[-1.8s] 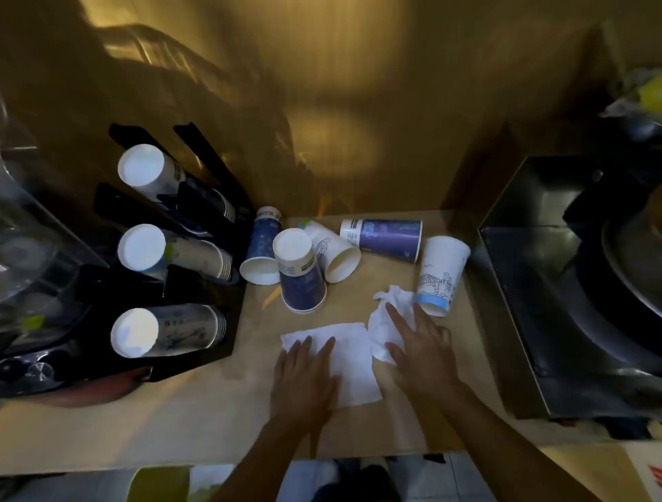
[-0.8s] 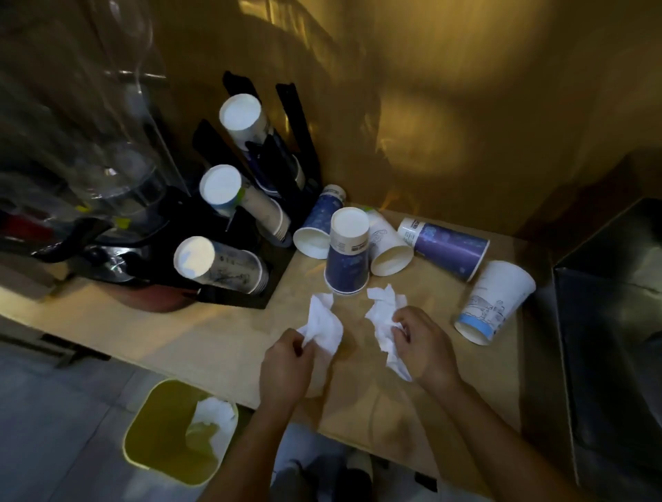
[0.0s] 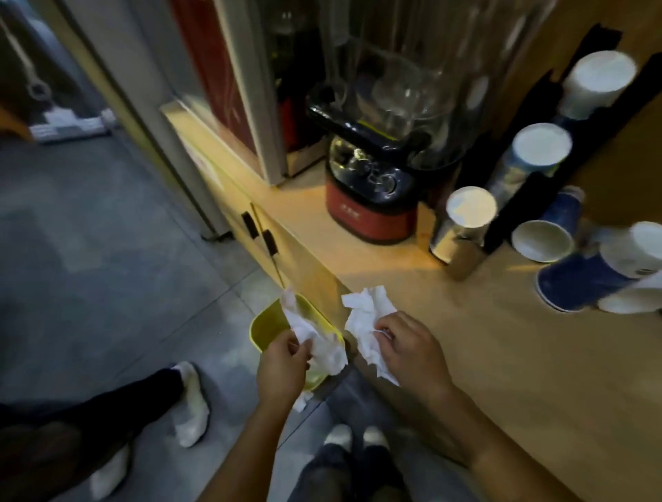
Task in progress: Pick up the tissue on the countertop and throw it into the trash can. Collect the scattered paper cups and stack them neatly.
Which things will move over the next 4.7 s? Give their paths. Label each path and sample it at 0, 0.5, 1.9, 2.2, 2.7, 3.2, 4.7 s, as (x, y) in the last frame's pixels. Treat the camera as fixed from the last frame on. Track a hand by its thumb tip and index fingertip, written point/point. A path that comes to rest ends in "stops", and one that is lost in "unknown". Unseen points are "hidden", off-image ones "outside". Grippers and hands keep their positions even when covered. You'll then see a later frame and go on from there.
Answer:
flat white tissue: (314, 337) (286, 334) hidden hidden hidden hidden hidden
crumpled white tissue: (368, 326) (309, 325) hidden hidden hidden hidden hidden
white printed paper cup: (633, 298) (633, 298) (633, 298) (633, 298) (633, 298) outside outside
left hand: (309, 336)/(308, 347) (279, 335)/(278, 339) (402, 286)/(397, 261) (553, 317)/(544, 290) outside outside outside
right hand: (380, 332)/(377, 331) (313, 329)/(313, 330) (419, 276)/(429, 243) (584, 310)/(594, 288) outside outside outside

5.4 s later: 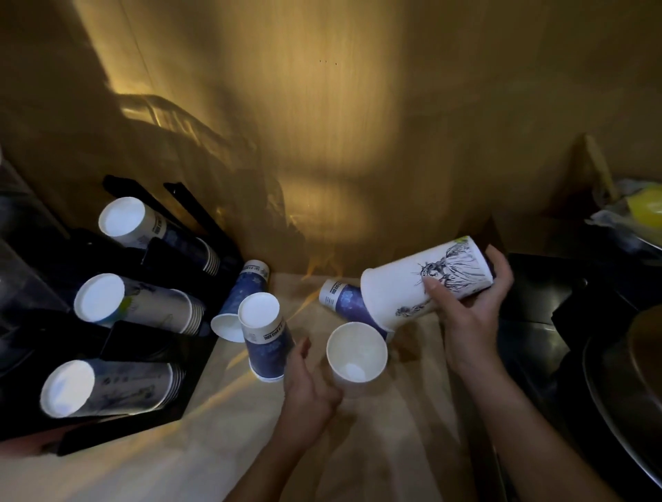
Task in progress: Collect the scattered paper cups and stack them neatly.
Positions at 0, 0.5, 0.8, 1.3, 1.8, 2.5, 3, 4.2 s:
white printed paper cup: (357, 353) (357, 353) (357, 353) (357, 379) (347, 360) (341, 377) (349, 369) (340, 371)
white printed paper cup: (426, 282) (358, 295) (356, 317) (358, 342) hidden hidden hidden hidden
blue paper cup: (241, 298) (241, 298) (241, 298) (241, 298) (241, 298) (241, 298) (241, 298) (257, 286)
left hand: (348, 386)/(311, 336) (344, 313)/(344, 318) (357, 346)/(362, 338) (359, 374)/(362, 353) (335, 398)/(299, 346) (359, 378)/(328, 338) (366, 371)/(340, 321) (271, 309)/(240, 283)
right hand: (425, 283)/(482, 247) (387, 315)/(405, 297) (360, 348)/(377, 295) (363, 372)/(366, 357) (367, 370)/(379, 375) (362, 373)/(352, 407) (368, 376)/(368, 386) (359, 326)/(363, 286)

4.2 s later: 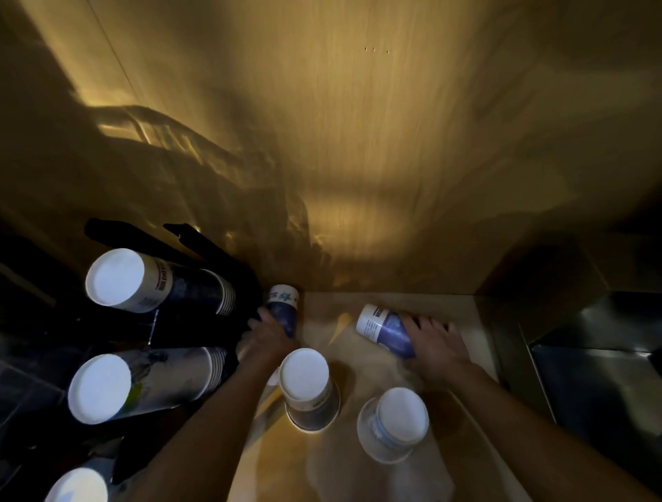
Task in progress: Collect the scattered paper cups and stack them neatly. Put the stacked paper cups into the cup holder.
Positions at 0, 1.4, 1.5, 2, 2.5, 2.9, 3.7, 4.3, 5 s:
blue paper cup: (279, 314) (339, 261) (345, 267) (353, 273) (379, 297) (363, 319) (355, 365) stops
purple-blue paper cup: (391, 330) (374, 352) (378, 343) (357, 307) hidden hidden hidden hidden hidden
stack of blue paper cups: (308, 389) (308, 389) (308, 389) (308, 389) (308, 389) (308, 389) (308, 389) (306, 470) outside
left hand: (298, 341)/(259, 312) (352, 257)/(305, 253) (352, 254)/(321, 265) (339, 252)/(358, 271) (373, 337)/(362, 275) (351, 341)/(364, 311) (318, 366)/(291, 403) (309, 437)/(310, 417) (345, 451)/(308, 376)
right hand: (400, 355)/(401, 307) (350, 325)/(383, 263) (363, 298)/(368, 273) (380, 314)/(378, 269) (382, 356)/(376, 290) (353, 355)/(357, 304) (379, 356)/(377, 340) (367, 351)/(360, 345) (313, 403)/(323, 429)

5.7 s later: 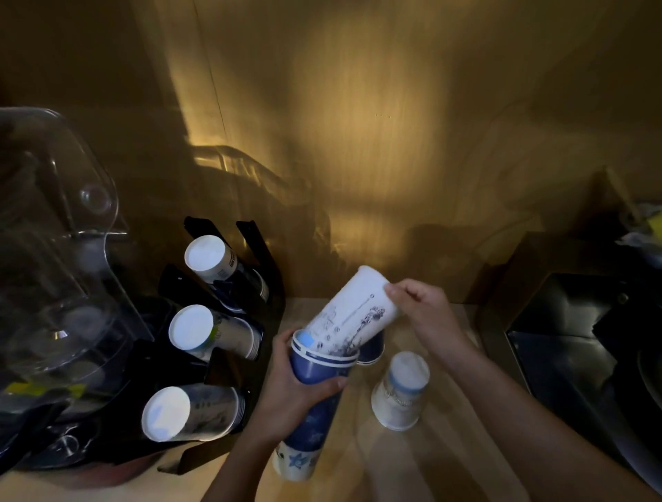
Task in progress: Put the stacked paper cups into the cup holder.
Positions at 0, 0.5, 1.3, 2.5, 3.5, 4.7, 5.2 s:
blue paper cup: (370, 350) (370, 350) (370, 350) (370, 350) (370, 350) (370, 350) (364, 312)
stack of blue paper cups: (313, 408) (297, 378) (324, 367) (339, 357) (199, 212) (218, 266) (218, 266)
white printed paper cup: (350, 313) (338, 307) (428, 324) (400, 390) stops
left hand: (346, 387)/(310, 331) (330, 386)/(282, 302) (358, 372)/(315, 309) (317, 319)/(343, 331) (142, 209)/(196, 232) (308, 224)/(298, 213) (355, 294)/(365, 298)
right hand: (384, 284)/(387, 303) (369, 336)/(379, 268) (405, 352)/(432, 302) (338, 372)/(337, 309) (179, 244)/(198, 195) (321, 245)/(325, 234) (360, 337)/(361, 298)

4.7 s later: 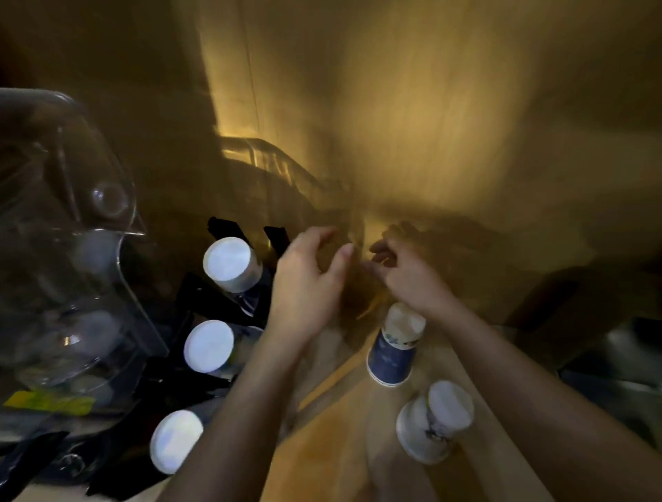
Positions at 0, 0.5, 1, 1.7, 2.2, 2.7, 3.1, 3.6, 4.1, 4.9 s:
blue paper cup: (396, 345) (399, 337) (391, 312) (286, 195) (209, 229) (231, 263) (238, 267) stops
white printed paper cup: (434, 421) (434, 421) (434, 421) (434, 421) (434, 421) (434, 421) (434, 421) (434, 421) (439, 430) (319, 316)
left hand: (350, 241)/(338, 225) (387, 313)/(399, 318) (369, 298)/(385, 308) (232, 212)/(259, 209) (167, 201)/(216, 209) (232, 247)/(231, 237) (220, 239)/(203, 222) (411, 350)/(396, 330) (434, 402)/(451, 423) (278, 334)/(306, 315)
right hand: (358, 260)/(362, 247) (390, 361)/(392, 315) (382, 328)/(386, 299) (264, 220)/(295, 150) (190, 252)/(213, 191) (222, 283)/(228, 236) (259, 276)/(269, 221) (435, 360)/(445, 323) (429, 451)/(451, 408) (305, 364)/(328, 286)

